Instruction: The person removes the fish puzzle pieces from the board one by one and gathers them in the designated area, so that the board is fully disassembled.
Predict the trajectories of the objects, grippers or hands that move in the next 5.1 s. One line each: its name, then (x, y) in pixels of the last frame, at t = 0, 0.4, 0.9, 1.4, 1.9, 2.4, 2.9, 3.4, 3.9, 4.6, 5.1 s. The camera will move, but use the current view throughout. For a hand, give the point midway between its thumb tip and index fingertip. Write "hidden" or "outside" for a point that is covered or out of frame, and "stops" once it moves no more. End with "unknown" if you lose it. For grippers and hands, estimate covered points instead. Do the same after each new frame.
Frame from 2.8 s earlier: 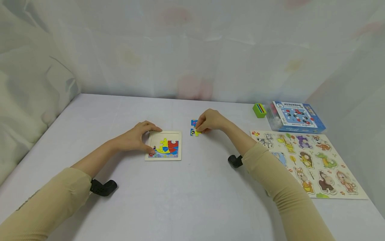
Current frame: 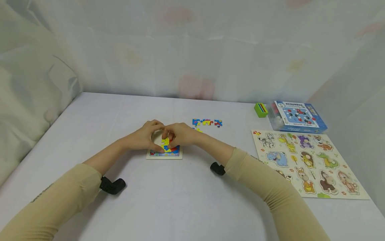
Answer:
yellow puzzle piece with blue fin: (166, 144) (166, 144) (167, 143) (167, 144) (167, 143) (166, 143) (165, 142) (173, 135) (190, 126) (205, 126) (207, 131)
right hand: (161, 144) (161, 144) (161, 144) (161, 143) (161, 143) (160, 140) (160, 138) (168, 130) (184, 122) (202, 121) (203, 129)

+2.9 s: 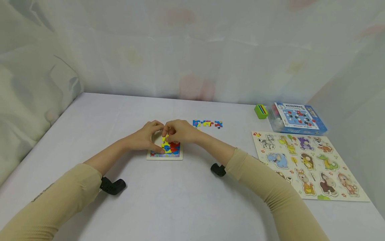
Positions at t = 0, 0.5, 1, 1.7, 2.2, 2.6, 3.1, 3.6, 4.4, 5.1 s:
yellow puzzle piece with blue fin: (165, 143) (174, 136) (190, 127) (206, 127) (208, 132) stops
right hand: (160, 139) (169, 131) (185, 123) (202, 122) (203, 130) (203, 129) (203, 129) (203, 129) (193, 128) (175, 138)

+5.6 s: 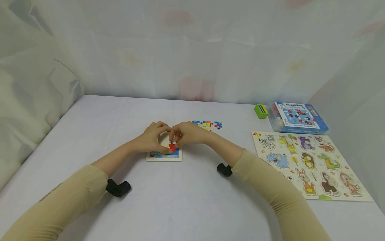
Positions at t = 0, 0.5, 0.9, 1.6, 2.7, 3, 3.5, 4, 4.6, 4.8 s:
red and blue fish-tail puzzle piece: (173, 146) (174, 146) (174, 146) (174, 145) (173, 145) (173, 145) (177, 140) (187, 131) (202, 124) (208, 123)
right hand: (169, 144) (169, 147) (170, 147) (170, 147) (169, 143) (168, 141) (171, 136) (183, 128) (198, 120) (204, 119)

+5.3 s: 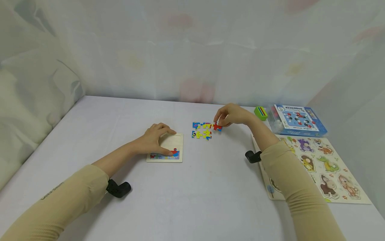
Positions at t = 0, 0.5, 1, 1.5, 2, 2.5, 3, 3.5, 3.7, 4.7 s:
red and blue fish-tail puzzle piece: (217, 127) (219, 134) stops
left hand: (170, 144) (170, 144) (170, 144) (170, 144) (170, 144) (169, 144) (160, 142) (154, 143) stops
right hand: (214, 123) (216, 129) (215, 132) (215, 132) (215, 131) (208, 126) (187, 132) (169, 140) (164, 143) (152, 152)

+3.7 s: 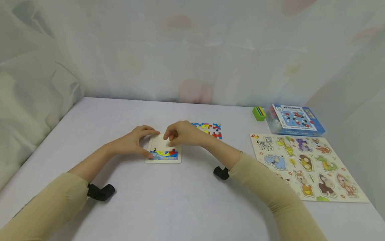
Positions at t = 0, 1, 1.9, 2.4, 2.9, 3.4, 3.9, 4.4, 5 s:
light blue corner puzzle piece: (154, 155) (154, 154) (154, 154) (154, 154) (153, 153) (153, 154) (153, 153) (153, 152) (160, 139)
right hand: (162, 143) (151, 153) (151, 155) (151, 154) (151, 154) (150, 153) (149, 152) (148, 150) (156, 136)

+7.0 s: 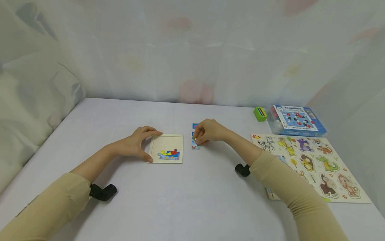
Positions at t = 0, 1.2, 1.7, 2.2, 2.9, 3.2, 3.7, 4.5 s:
right hand: (191, 142) (191, 143) (189, 141) (179, 143) (166, 149) (161, 153) stops

